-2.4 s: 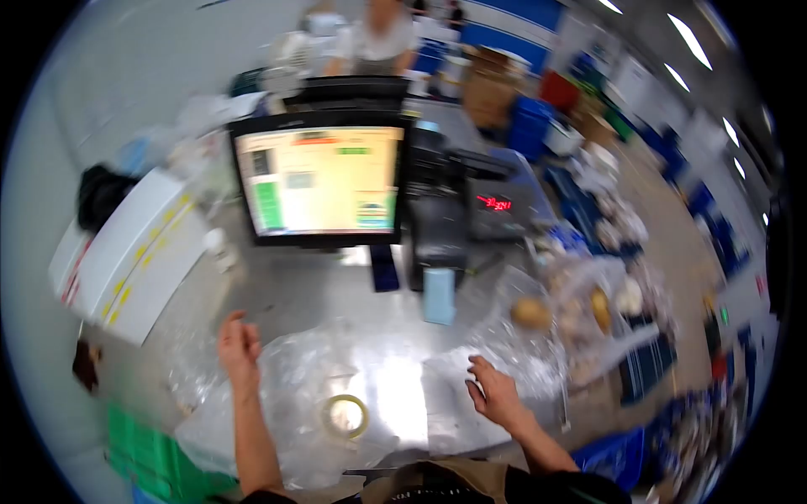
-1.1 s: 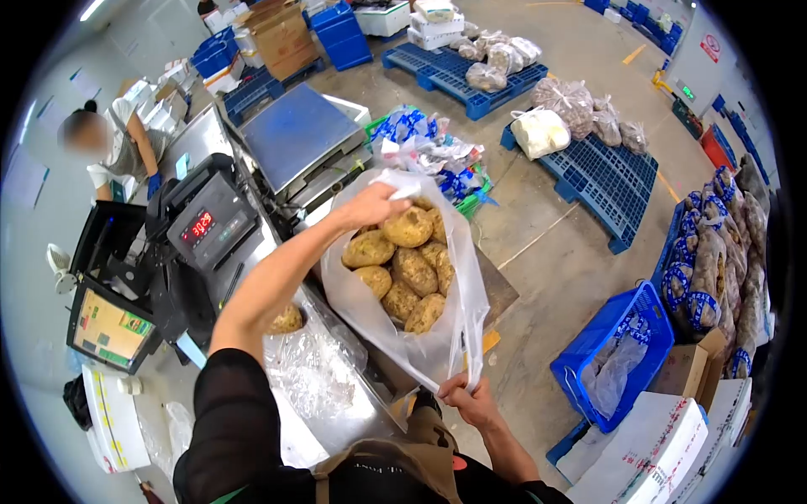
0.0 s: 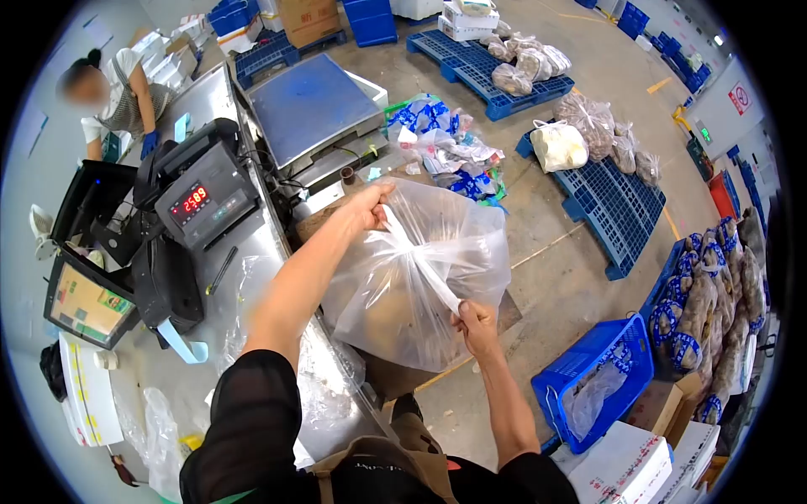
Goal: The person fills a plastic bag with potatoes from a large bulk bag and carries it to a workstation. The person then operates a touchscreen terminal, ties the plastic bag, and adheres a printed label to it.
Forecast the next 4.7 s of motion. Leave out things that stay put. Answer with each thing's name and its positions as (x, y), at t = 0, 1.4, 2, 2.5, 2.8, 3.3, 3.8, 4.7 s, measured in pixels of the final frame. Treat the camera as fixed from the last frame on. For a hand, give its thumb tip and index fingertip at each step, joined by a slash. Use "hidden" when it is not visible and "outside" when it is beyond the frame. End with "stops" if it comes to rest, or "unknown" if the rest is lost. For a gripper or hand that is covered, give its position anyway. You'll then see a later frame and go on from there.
clear plastic bag of potatoes: (416, 277) (419, 266) (409, 279) (416, 268) (417, 265) (390, 287) (357, 301) (357, 301)
left hand: (395, 179)/(397, 193) (432, 175)/(437, 181) (431, 220)/(442, 216) (427, 181)/(429, 177) (423, 173)/(421, 171) (270, 311)/(268, 297) (149, 420)/(149, 409) (136, 403)/(140, 405)
right hand: (459, 306)/(454, 319) (413, 340)/(418, 338) (435, 211)/(439, 176) (412, 304)/(435, 307) (395, 321)/(414, 321) (438, 352)/(441, 333) (243, 437)/(238, 426) (197, 460)/(194, 456)

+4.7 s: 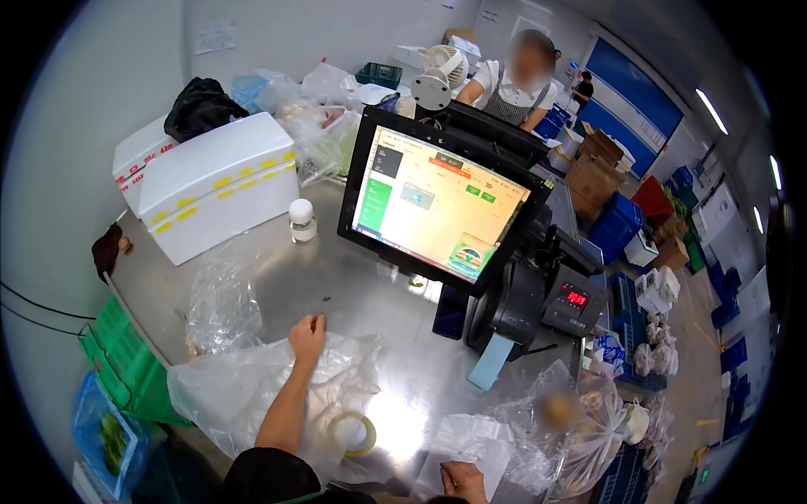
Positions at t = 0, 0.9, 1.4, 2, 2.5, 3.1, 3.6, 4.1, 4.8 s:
right hand: (447, 471)/(444, 466) (419, 329)/(428, 297) (396, 235)/(408, 209) (353, 340)/(353, 312) (353, 352)/(354, 327) (355, 356)/(355, 333) (358, 364)/(359, 342) (365, 381)/(366, 363) (381, 412)/(381, 399)

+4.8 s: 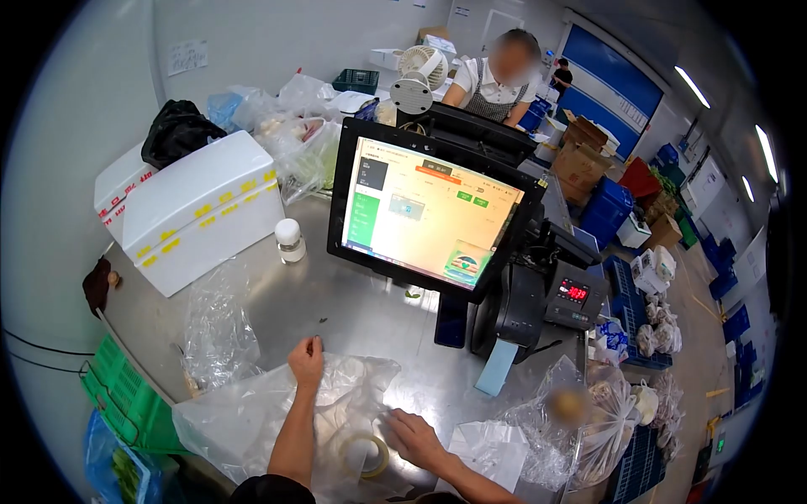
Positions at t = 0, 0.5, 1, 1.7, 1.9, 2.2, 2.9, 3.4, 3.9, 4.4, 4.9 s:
right hand: (391, 433)/(390, 420) (387, 440)/(380, 426) (392, 447)/(386, 436) (399, 457)/(393, 448) (396, 459)/(390, 450) stops

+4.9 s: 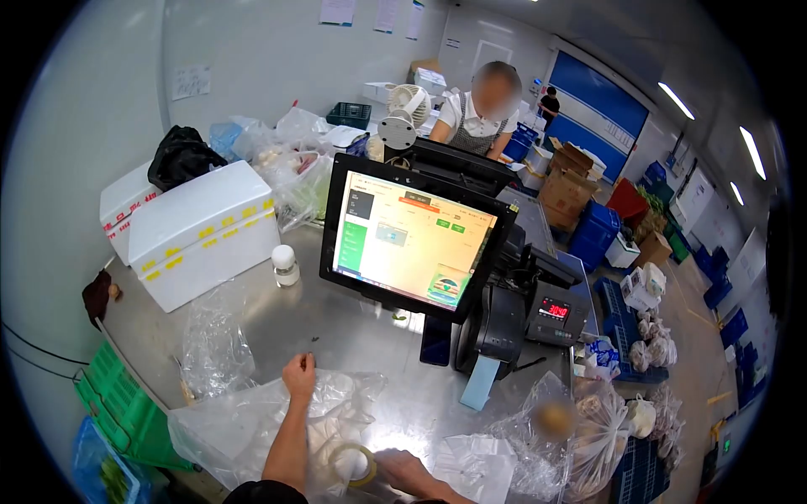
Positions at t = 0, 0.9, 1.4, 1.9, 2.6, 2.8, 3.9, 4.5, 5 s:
left hand: (310, 355)/(306, 357) (310, 355)/(307, 358) (310, 355)/(308, 359) (311, 356)/(308, 359) (313, 354)/(310, 358) (313, 355)/(309, 361) (321, 319)/(321, 325) (328, 319)/(327, 324) (329, 319)/(327, 325)
right hand: (380, 467)/(376, 458) (405, 427)/(403, 417) (401, 430)/(400, 416) (386, 451)/(383, 440) (380, 466)/(377, 458) (382, 462)/(377, 452) (371, 305)/(374, 277) (370, 287)/(375, 261) (340, 351)/(340, 323)

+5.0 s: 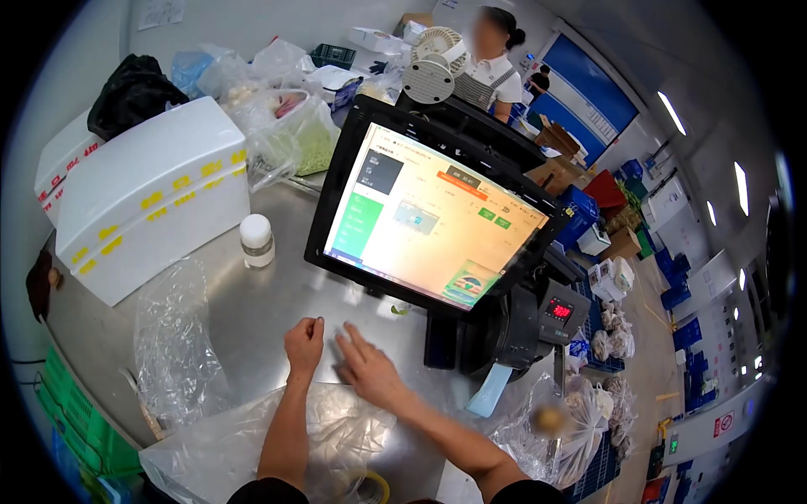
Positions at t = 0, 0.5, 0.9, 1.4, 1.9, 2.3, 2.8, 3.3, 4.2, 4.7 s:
right hand: (343, 370)/(343, 335) (392, 284)/(406, 247) (398, 272)/(416, 234) (318, 407)/(306, 377) (324, 404)/(318, 384) (324, 405)/(319, 385) (324, 404)/(319, 385) (325, 404)/(320, 386) stops

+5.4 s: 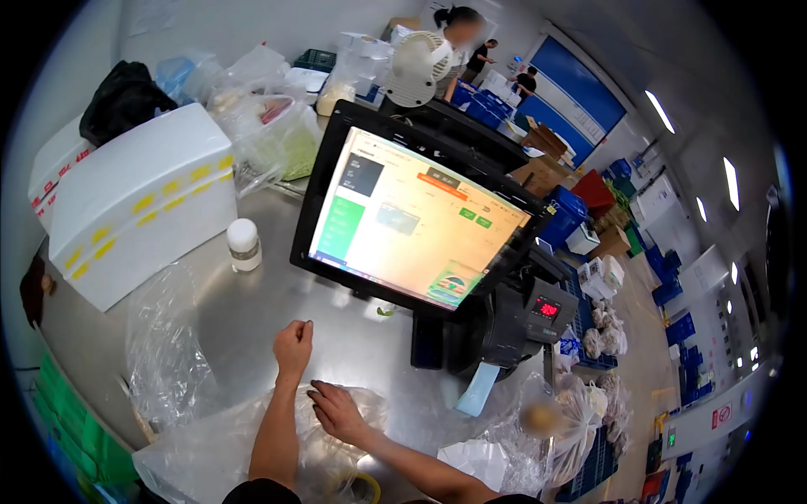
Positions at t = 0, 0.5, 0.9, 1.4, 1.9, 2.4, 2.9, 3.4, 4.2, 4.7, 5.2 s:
left hand: (310, 323)/(306, 330) (309, 324)/(307, 330) (310, 323)/(306, 330) (311, 323)/(306, 329) (316, 326)/(309, 330) (366, 328)/(362, 323) (478, 399)/(464, 391) (488, 390)/(474, 383) (489, 378)/(483, 379) (483, 376)/(479, 380) (478, 381)/(473, 382)
right hand: (317, 407)/(312, 391) (317, 407)/(312, 392) (318, 407)/(312, 392) (319, 408)/(313, 393) (394, 464)/(394, 449) (483, 493)/(488, 481) (523, 475)/(530, 464) (519, 446)/(522, 436) (511, 448)/(514, 438) (501, 445)/(504, 434) (495, 449)/(495, 439)

